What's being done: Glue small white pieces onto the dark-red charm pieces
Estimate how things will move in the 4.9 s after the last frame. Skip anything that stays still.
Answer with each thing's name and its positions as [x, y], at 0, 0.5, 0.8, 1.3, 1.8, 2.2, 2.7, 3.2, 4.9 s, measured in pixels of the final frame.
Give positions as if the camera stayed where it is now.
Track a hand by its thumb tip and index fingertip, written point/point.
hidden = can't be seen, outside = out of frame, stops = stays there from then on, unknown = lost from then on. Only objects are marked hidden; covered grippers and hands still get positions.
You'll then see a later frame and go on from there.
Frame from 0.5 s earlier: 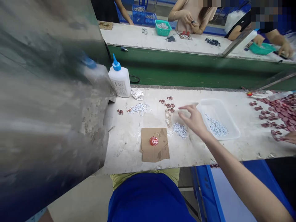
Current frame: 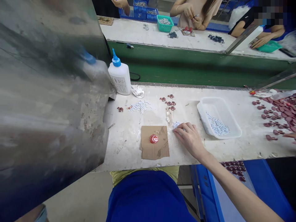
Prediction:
dark-red charm: hidden [124, 175] [137, 158] [138, 154] [146, 157] [149, 160] [147, 159] [150, 161] [179, 106]
small white piece: hidden hidden [164, 139] [157, 138] [157, 148] [150, 155] [149, 156] [154, 158] hidden
right hand: [176, 132]/[173, 132] [174, 132]/[173, 134] [166, 139]/[165, 140] [160, 139]/[156, 140] [159, 148]/[157, 149] [155, 157]/[151, 156] [155, 159]/[149, 157] [161, 166]/[154, 154] [178, 132]/[174, 132]

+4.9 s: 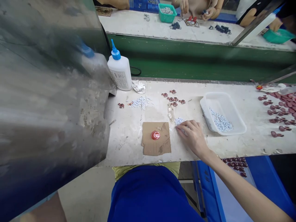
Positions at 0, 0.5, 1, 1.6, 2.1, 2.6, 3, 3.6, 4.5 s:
dark-red charm: hidden hidden [113, 172] [135, 157] [146, 159] [150, 158] [150, 159] [151, 161] [151, 167]
small white piece: hidden hidden [162, 134] [159, 135] [159, 152] [153, 156] [152, 156] [154, 159] [157, 163]
right hand: [179, 128]/[176, 129] [179, 130]/[176, 131] [165, 135]/[163, 135] [164, 136]/[160, 137] [163, 155]/[161, 155] [157, 159]/[154, 160] [157, 159]/[152, 160] [161, 164]/[152, 163] [163, 169]/[157, 156]

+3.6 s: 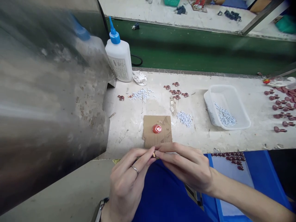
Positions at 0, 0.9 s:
dark-red charm: [154, 155] [154, 161]
small white piece: [156, 152] [160, 157]
left hand: [150, 159]/[159, 151] [157, 165]/[155, 152]
right hand: [164, 158]/[154, 156] [166, 163]/[161, 149]

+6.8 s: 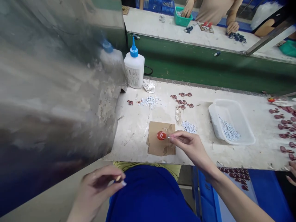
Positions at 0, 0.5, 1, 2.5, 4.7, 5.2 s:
dark-red charm: [117, 179] [151, 163] [151, 165] [156, 164] [193, 99] [193, 99]
small white piece: [168, 137] [167, 158] [174, 153] hidden hidden hidden
left hand: [123, 183]/[117, 179] [153, 165]/[154, 160] [155, 169]/[158, 158] [157, 167]/[157, 166] unknown
right hand: [169, 138]/[169, 139] [170, 159]/[169, 160] [173, 153]/[175, 154] [168, 168]/[160, 164] [187, 123]/[184, 122] [183, 129]/[181, 129]

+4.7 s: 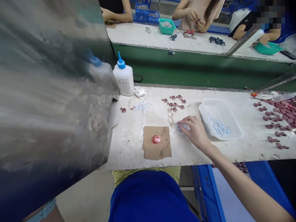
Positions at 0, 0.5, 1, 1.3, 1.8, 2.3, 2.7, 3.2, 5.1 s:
dark-red charm: hidden hidden [90, 190] [133, 159] [143, 151] [150, 154] [152, 155] [154, 155] [168, 94]
small white piece: hidden hidden hidden [165, 139] [159, 139] [158, 152] [155, 153] hidden hidden
right hand: [180, 124]/[177, 124] [177, 131]/[175, 131] [174, 132]/[173, 134] [168, 139]/[165, 139] [163, 140]/[159, 140] [161, 154]/[159, 154] [159, 155]/[156, 156] [162, 158]/[156, 157] [177, 125]/[174, 125]

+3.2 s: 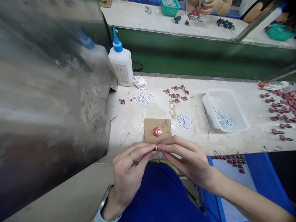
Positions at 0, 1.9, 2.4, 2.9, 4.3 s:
dark-red charm: [155, 148] [169, 83] stops
right hand: [164, 150]/[157, 150] [178, 117]/[175, 118] [181, 125]/[178, 125] [178, 126]/[175, 128] [158, 148]/[154, 149]

